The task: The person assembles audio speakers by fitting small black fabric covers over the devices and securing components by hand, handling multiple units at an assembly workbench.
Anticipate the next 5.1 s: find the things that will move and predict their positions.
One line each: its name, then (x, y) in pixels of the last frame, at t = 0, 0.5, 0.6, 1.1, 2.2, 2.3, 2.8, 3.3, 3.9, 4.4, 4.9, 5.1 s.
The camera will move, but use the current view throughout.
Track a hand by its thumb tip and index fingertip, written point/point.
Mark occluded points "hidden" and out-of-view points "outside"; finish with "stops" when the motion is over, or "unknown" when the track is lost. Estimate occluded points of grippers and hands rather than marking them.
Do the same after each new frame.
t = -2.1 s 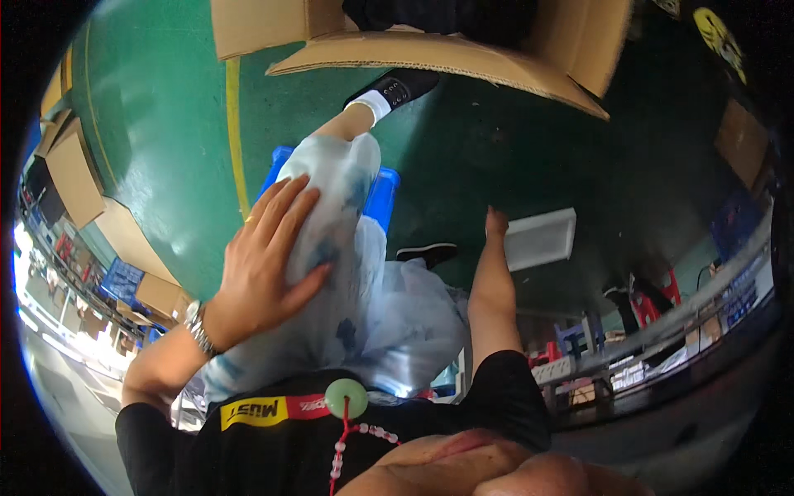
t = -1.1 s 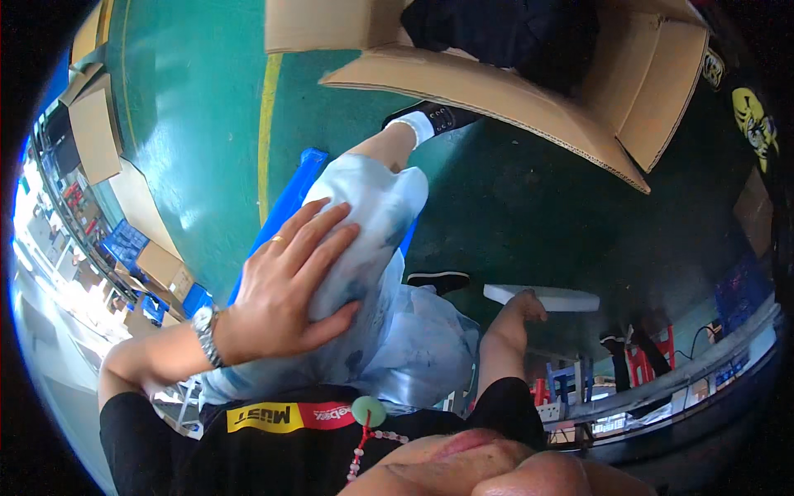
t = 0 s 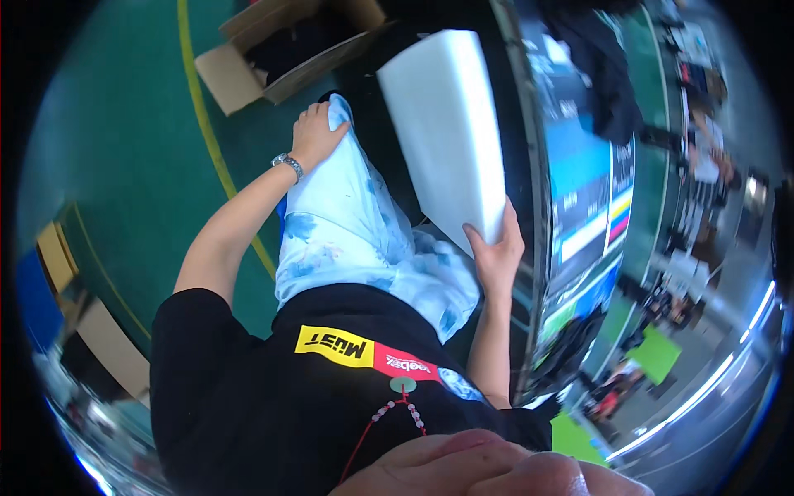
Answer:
white foam block: (447, 136) (535, 229) (544, 226) (535, 262) (509, 268) (553, 291) (520, 278) (520, 271) (541, 286) (572, 211) stops
black cylindrical speaker: hidden hidden hidden hidden (668, 194) (668, 194) (668, 194) (668, 194) (668, 194) (668, 194) (668, 194) (664, 226)
black fabric sleeve: hidden hidden hidden hidden (618, 128) (618, 128) (618, 128) (618, 128) (618, 128) (604, 127) (596, 121) (596, 123)
left hand: (344, 122)/(328, 102) (435, 122)/(450, 123) (466, 157)/(470, 130) (500, 184)/(517, 152) (533, 284)/(560, 263) (525, 284)/(548, 261) (500, 274)/(518, 258) (504, 256)/(519, 247) (517, 279)/(541, 261) (625, 133)/(629, 116) (614, 118)/(621, 107) (609, 117)/(612, 106)
right hand: (474, 226)/(504, 195) (500, 308)/(527, 279) (488, 286)/(509, 266) (512, 304)/(533, 307) (447, 283)/(454, 281) (435, 268)/(439, 264) (453, 239)/(453, 233) (458, 227)/(460, 221) (536, 363)/(524, 351) (606, 282)/(601, 273) (653, 214)/(669, 234) (655, 206)/(665, 221)

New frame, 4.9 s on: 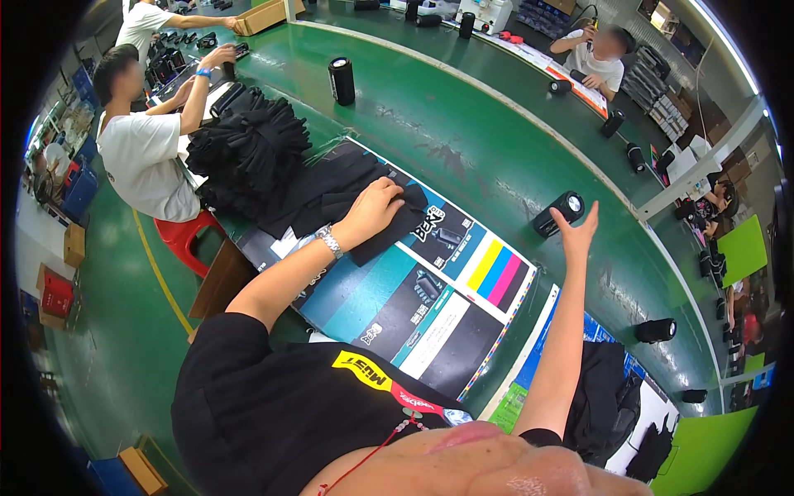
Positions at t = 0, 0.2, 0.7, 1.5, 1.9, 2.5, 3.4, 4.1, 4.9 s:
black cylindrical speaker: (558, 213) (556, 213) (536, 209) (571, 232) (571, 232) (571, 232) (586, 248) (563, 220) (578, 230)
black fabric sleeve: (391, 226) (390, 228) (433, 205) (505, 263) (545, 254) (566, 223) (559, 241) (545, 203) (551, 225)
left hand: (401, 205)/(399, 190) (394, 212)/(388, 201) (429, 179)/(437, 177) (515, 220)/(526, 226) (539, 221)/(542, 229) (558, 206)/(556, 212) (559, 222)/(554, 214) (508, 162)/(517, 170) (574, 204)/(566, 196)
right hand: (553, 209)/(596, 199) (548, 200)/(579, 194) (531, 197)/(565, 195) (537, 246)/(533, 241) (569, 243)/(564, 238) (582, 223)/(577, 224) (571, 255)/(571, 253) (550, 208)/(559, 208) (547, 203)/(558, 211)

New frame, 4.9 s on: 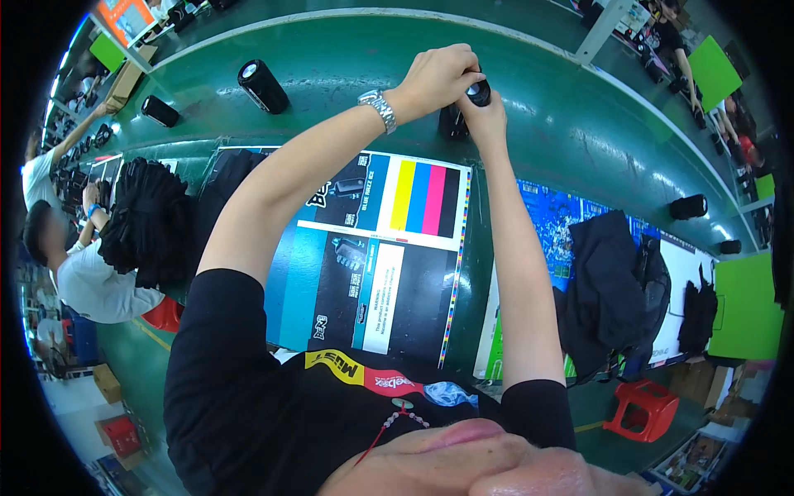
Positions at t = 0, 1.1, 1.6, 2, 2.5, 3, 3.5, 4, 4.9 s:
white foam block: (285, 365) (285, 365) (285, 365) (366, 377) (377, 381) (380, 379) (303, 365) stops
black cylindrical speaker: (462, 109) (492, 114) (494, 130) (495, 147) (497, 179) stops
black fabric sleeve: (457, 114) (491, 123) hidden hidden hidden (622, 171) stops
black fabric sleeve: hidden hidden hidden hidden hidden (262, 206) (262, 206) (298, 194) (343, 292)
left hand: (480, 76)/(467, 71) (461, 79)/(478, 96) (324, 289)/(342, 273) (297, 374)/(316, 353) (309, 364)/(325, 349) (311, 367)/(331, 357) (288, 244)/(285, 223) (295, 175)/(307, 173) (332, 201)/(369, 227)
right hand: (450, 90)/(474, 92) (513, 97)/(503, 99) (515, 280)/(513, 268) (442, 403)/(436, 378) (442, 399)/(443, 380) (448, 393)/(445, 379) (461, 371)/(458, 359) (389, 276)/(394, 251) (372, 249)/(373, 243)

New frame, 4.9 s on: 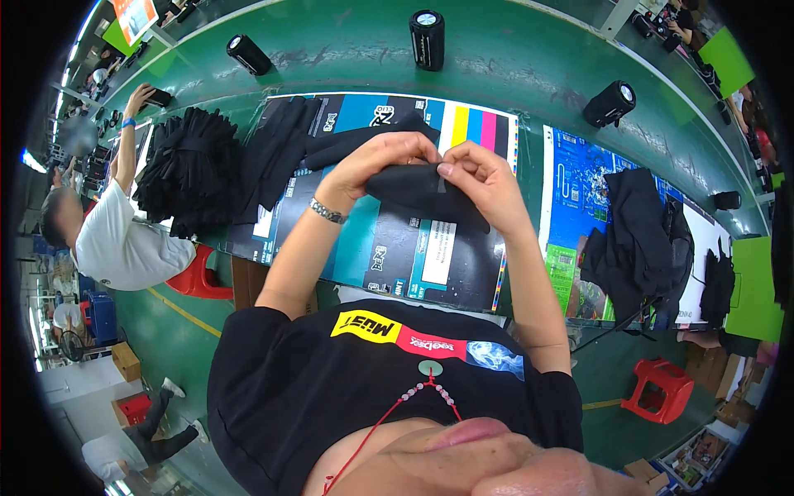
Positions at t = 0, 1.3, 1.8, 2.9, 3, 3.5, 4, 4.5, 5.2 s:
black cylindrical speaker: (427, 40) (427, 40) (492, 49) (501, 58) (506, 52) (493, 47) (493, 52) (506, 63) (529, 65)
black fabric sleeve: (428, 195) (475, 41) (492, 43) (495, 66) (498, 64) (493, 34) (496, 39) (510, 44) (527, 71)
left hand: (406, 123)/(437, 153) (447, 31)/(446, 33) (478, 13)/(486, 24) (513, 40)/(503, 27) (523, 46)/(505, 28) (463, 11)/(463, 12) (505, 21)/(492, 17) outside (499, 40)/(519, 57)
right hand: (445, 167)/(445, 163) (486, 34)/(477, 32) (504, 40)/(501, 42) (513, 67)/(521, 74) (516, 55)/(521, 67) (485, 54)/(498, 37) (483, 44)/(496, 39) (527, 37)/(508, 37) (539, 59)/(527, 54)

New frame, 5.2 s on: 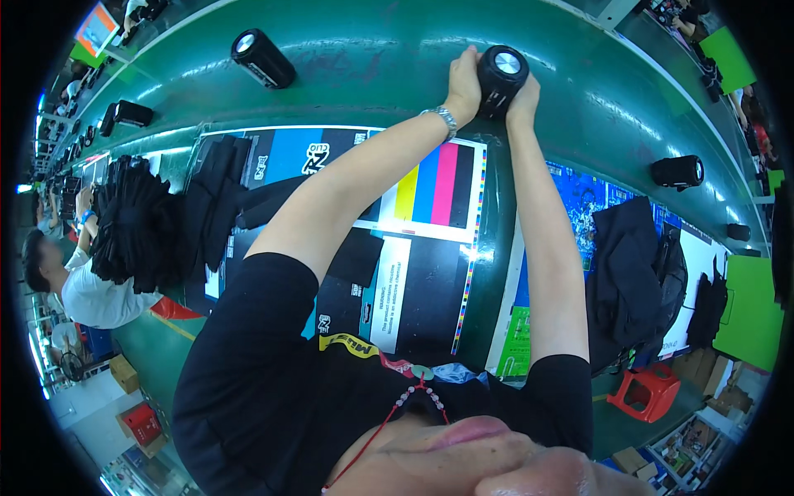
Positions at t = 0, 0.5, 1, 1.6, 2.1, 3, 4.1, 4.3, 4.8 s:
black cylindrical speaker: (499, 82) (646, 153) stops
black cylindrical speaker: (263, 58) (263, 58) (263, 58) (263, 58) (263, 58) (263, 58) (387, 57) (382, 51) (377, 45)
black fabric sleeve: (496, 89) (642, 155) stops
black fabric sleeve: (340, 243) (340, 243) (309, 256) (300, 277) (290, 296) (337, 35) (397, 61) (385, 55) (385, 46)
left hand: (464, 42)/(491, 60) (347, 135)/(340, 115) (289, 226)/(301, 187) (297, 246)/(302, 221) (248, 238)/(281, 234) (323, 22)/(330, 22) (380, 45)/(373, 42) (369, 41)/(364, 40) (382, 22)/(378, 29)
right hand: (517, 62)/(502, 54) (550, 106)/(535, 108) (355, 176)/(334, 166) (325, 262)/(310, 231) (318, 245)/(315, 235) (371, 19)/(373, 23) (429, 51)/(429, 59) (417, 55)/(418, 58) (429, 48)/(422, 65)

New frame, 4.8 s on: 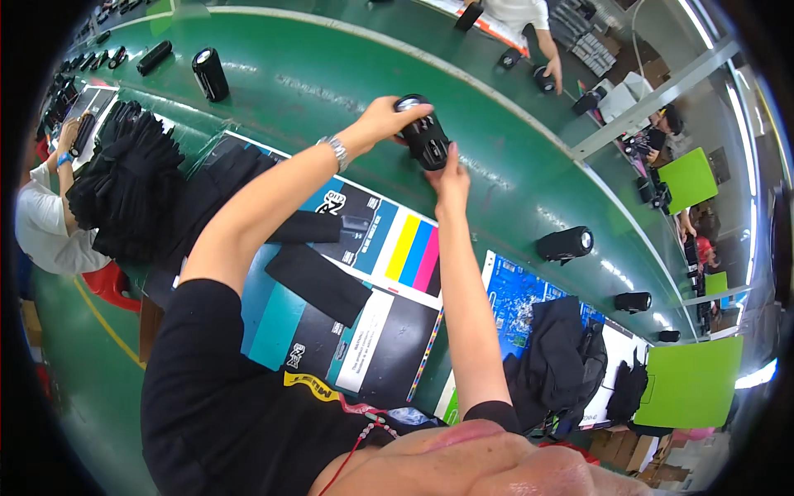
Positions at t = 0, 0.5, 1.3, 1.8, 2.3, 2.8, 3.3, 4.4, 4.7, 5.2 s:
black cylindrical speaker: (422, 131) (463, 150) (469, 152) (484, 163) (493, 188) stops
black fabric sleeve: (419, 131) (466, 133) (480, 131) (476, 169) (489, 190) stops
black fabric sleeve: (319, 284) (319, 284) (319, 284) (319, 284) (319, 284) (322, 282) (322, 279) (397, 292) (390, 296) (385, 302)
black fabric sleeve: (306, 227) (306, 227) (306, 227) (306, 227) (306, 227) (256, 231) (262, 225) (356, 263) (353, 257) (360, 249)
left hand: (433, 114)/(420, 115) (457, 114)/(457, 101) (484, 85)/(479, 80) (469, 121)/(479, 139) (405, 153)/(403, 141) (358, 215)/(344, 178) (355, 212)/(342, 177) (364, 250)/(372, 235) (367, 245)/(370, 244) (371, 240)/(368, 234)
right hand: (450, 145)/(435, 155) (458, 152)/(487, 139) (517, 144)/(495, 133) (503, 150)/(488, 152) (521, 189)/(509, 188) (327, 278)/(332, 236) (333, 275)/(334, 237) (395, 249)/(387, 236) (390, 257)/(378, 247) (381, 268)/(377, 254)

